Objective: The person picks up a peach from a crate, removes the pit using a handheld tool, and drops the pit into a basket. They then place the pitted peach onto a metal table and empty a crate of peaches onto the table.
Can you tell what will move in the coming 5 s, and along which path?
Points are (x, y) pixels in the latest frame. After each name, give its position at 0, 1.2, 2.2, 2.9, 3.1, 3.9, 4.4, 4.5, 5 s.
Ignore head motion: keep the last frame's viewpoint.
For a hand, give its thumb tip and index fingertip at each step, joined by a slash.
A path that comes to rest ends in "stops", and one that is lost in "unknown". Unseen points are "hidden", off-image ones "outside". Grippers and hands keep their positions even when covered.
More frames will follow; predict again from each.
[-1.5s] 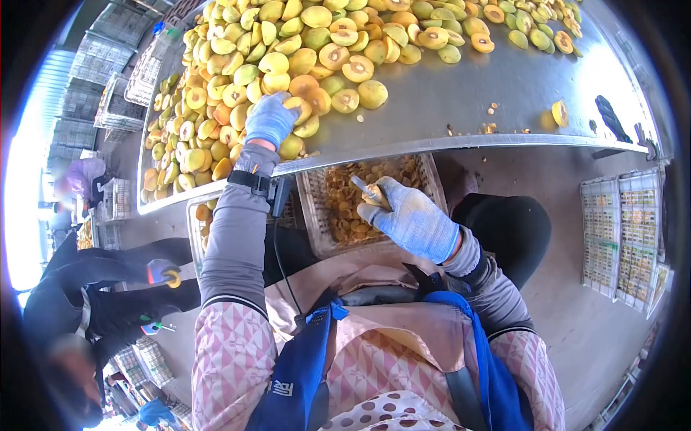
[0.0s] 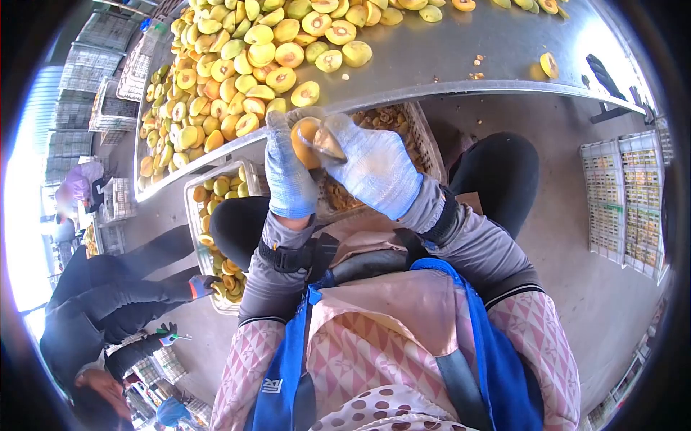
small pitting knife: (323, 145) (325, 147) (323, 155) (324, 152) (329, 154) (342, 145) (336, 166) (337, 165) (337, 146)
yellow peach half: (306, 141) (314, 136) (318, 141) (317, 134) (324, 133) (312, 141) (176, 225) (185, 242) hidden
left hand: (269, 119)/(305, 111) (277, 120)/(314, 115) (287, 108)/(325, 121) (296, 111)/(316, 111) (313, 117)/(322, 113) (277, 112)/(311, 113) (158, 211)/(169, 210) (166, 214)/(171, 215) (256, 119)/(237, 121)
right hand: (317, 166)/(325, 140) (321, 163)/(335, 150) (313, 172)/(323, 169) (319, 165)/(328, 165) (328, 159)/(335, 189) (336, 168)/(341, 156) (342, 181)/(356, 168) (344, 179)/(359, 167) (339, 161)/(351, 141)

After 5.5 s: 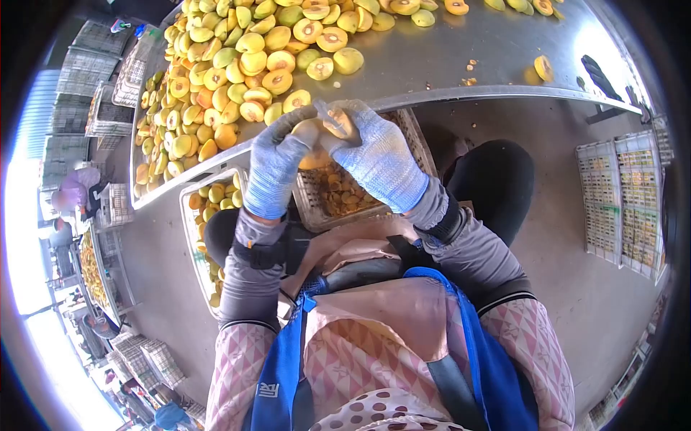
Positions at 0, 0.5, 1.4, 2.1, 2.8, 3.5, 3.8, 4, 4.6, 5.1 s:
small pitting knife: (331, 120) (317, 182) (325, 160) (323, 167) (325, 173) (325, 172) (328, 172) (326, 173) (337, 176) (327, 179)
yellow peach half: (311, 147) (302, 148) (313, 151) (315, 156) (316, 161) (320, 158) stops
left hand: (313, 132)/(309, 112) (263, 125)/(301, 120) (282, 127)/(314, 130) (287, 126)/(316, 132) (289, 123)/(319, 134) (295, 123)/(323, 140) (300, 125)/(324, 138) (305, 126)/(323, 136) (310, 131)/(329, 140) (306, 131)/(320, 140)
right hand: (323, 141)/(332, 115) (319, 191)/(329, 170) (320, 180)/(340, 166) (320, 181)/(331, 170) (322, 186)/(334, 176) (322, 190)/(328, 180) (317, 203)/(319, 183) (322, 198)/(325, 189) (327, 181)/(337, 209) (323, 194)/(325, 206)

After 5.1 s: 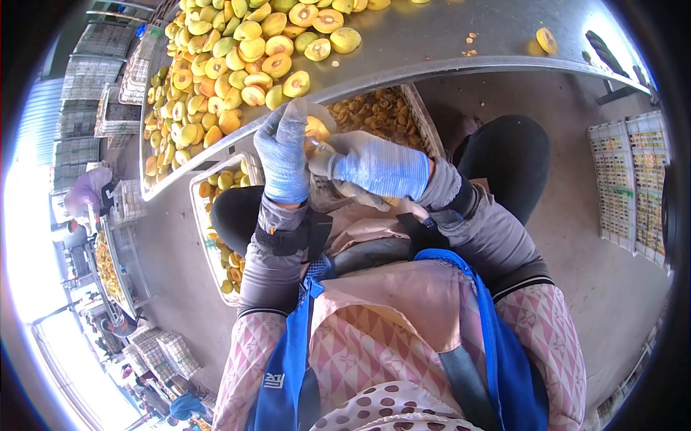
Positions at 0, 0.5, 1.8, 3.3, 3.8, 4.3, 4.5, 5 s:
small pitting knife: (317, 148) (320, 145) (335, 143) (318, 123) (305, 144) (274, 165) (308, 115) hidden
yellow peach half: (296, 83) (296, 83) (296, 83) (304, 114) (290, 130) (269, 140) (294, 106) hidden
left hand: (297, 103)/(313, 113) (300, 103)/(312, 106) (244, 114)/(240, 99) (275, 101)/(308, 93) (255, 112)/(292, 106) (226, 122)/(284, 116) (266, 86)/(308, 93) (256, 64)/(272, 69)
right hand: (312, 161)/(318, 177) (316, 151)/(319, 160) (340, 159)/(355, 143) (315, 144)/(331, 125) (301, 167)/(309, 137) (265, 171)/(284, 194) (318, 108)/(321, 142) (366, 152)/(365, 151)

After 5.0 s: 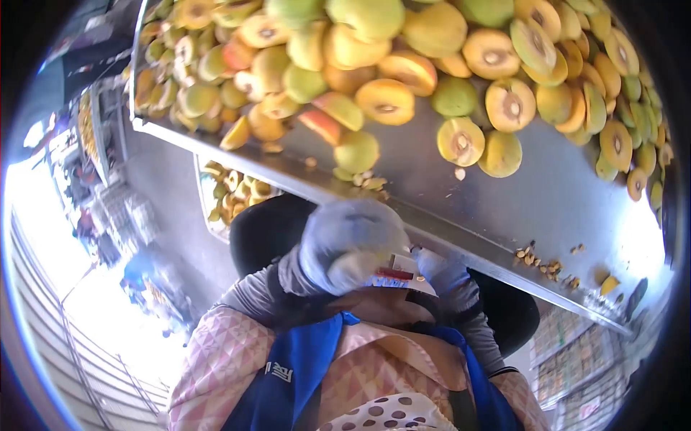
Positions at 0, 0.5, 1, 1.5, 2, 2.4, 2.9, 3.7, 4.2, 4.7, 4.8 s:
white plastic crate: (152, 89) (152, 89) (152, 89) (152, 89) (152, 89) (152, 89) (157, 74) (105, 82) hidden hidden hidden
left hand: (366, 262)/(384, 238) (180, 260)/(177, 248) (146, 323)/(150, 315) (147, 334)/(152, 331) (90, 246)/(95, 242) (103, 153)/(110, 149) (128, 125)/(141, 118) (72, 109)/(83, 105) unknown
right hand: (413, 249)/(414, 238) (417, 345)/(427, 327) outside (138, 337)/(142, 332) (76, 169)/(82, 164) (83, 76)/(86, 72) (138, 38)/(146, 37) (102, 34)/(111, 41) unknown

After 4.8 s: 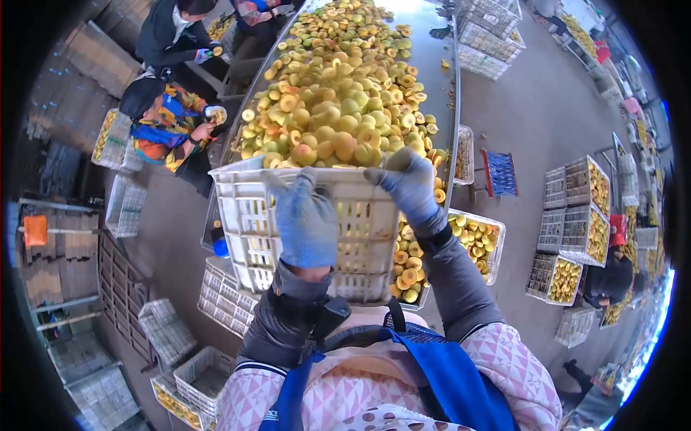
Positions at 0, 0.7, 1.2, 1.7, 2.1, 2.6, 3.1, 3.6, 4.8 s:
white plastic crate: (304, 228) (309, 172) (325, 118) (325, 115) (327, 119) (309, 92) (302, 123) (286, 177) (293, 336)
left hand: (315, 195)/(303, 174) (211, 218)/(208, 192) (249, 80)/(239, 72) (272, 103)/(267, 102) (260, 128)/(254, 126) (223, 79)/(225, 59) (204, 137)/(202, 123) (182, 233)/(167, 218) (247, 377)/(251, 368)
right hand: (367, 178)/(387, 176) (382, 85)/(393, 89) (369, 157)/(388, 148) (374, 92)/(393, 102) (371, 120)/(391, 128) (387, 37)/(404, 50) (379, 120)/(400, 125) (345, 225)/(371, 210) (347, 376)/(350, 367)

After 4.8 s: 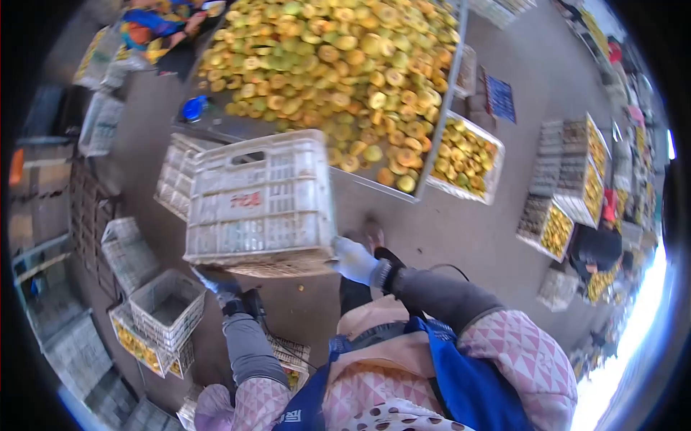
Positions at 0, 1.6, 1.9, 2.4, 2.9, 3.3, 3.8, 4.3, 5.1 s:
white plastic crate: (260, 205) (308, 227) (310, 209) (310, 209) (310, 209) (304, 204) (298, 211) (312, 231) (436, 243)
left hand: (194, 269)/(202, 257) (314, 235)/(308, 224) (384, 287)/(378, 283) (437, 257)/(433, 257) (457, 210)/(449, 213) (363, 199)/(348, 180) (344, 199)/(333, 178) (371, 242)/(362, 244) (485, 234)/(479, 237)
right hand: (328, 265)/(333, 252) (492, 294)/(491, 293) (523, 282)/(521, 279) (552, 226)/(551, 225) (562, 180)/(560, 180) (551, 193)/(549, 193) (537, 209)/(537, 211) (548, 216)/(547, 218) (568, 182)/(568, 181)

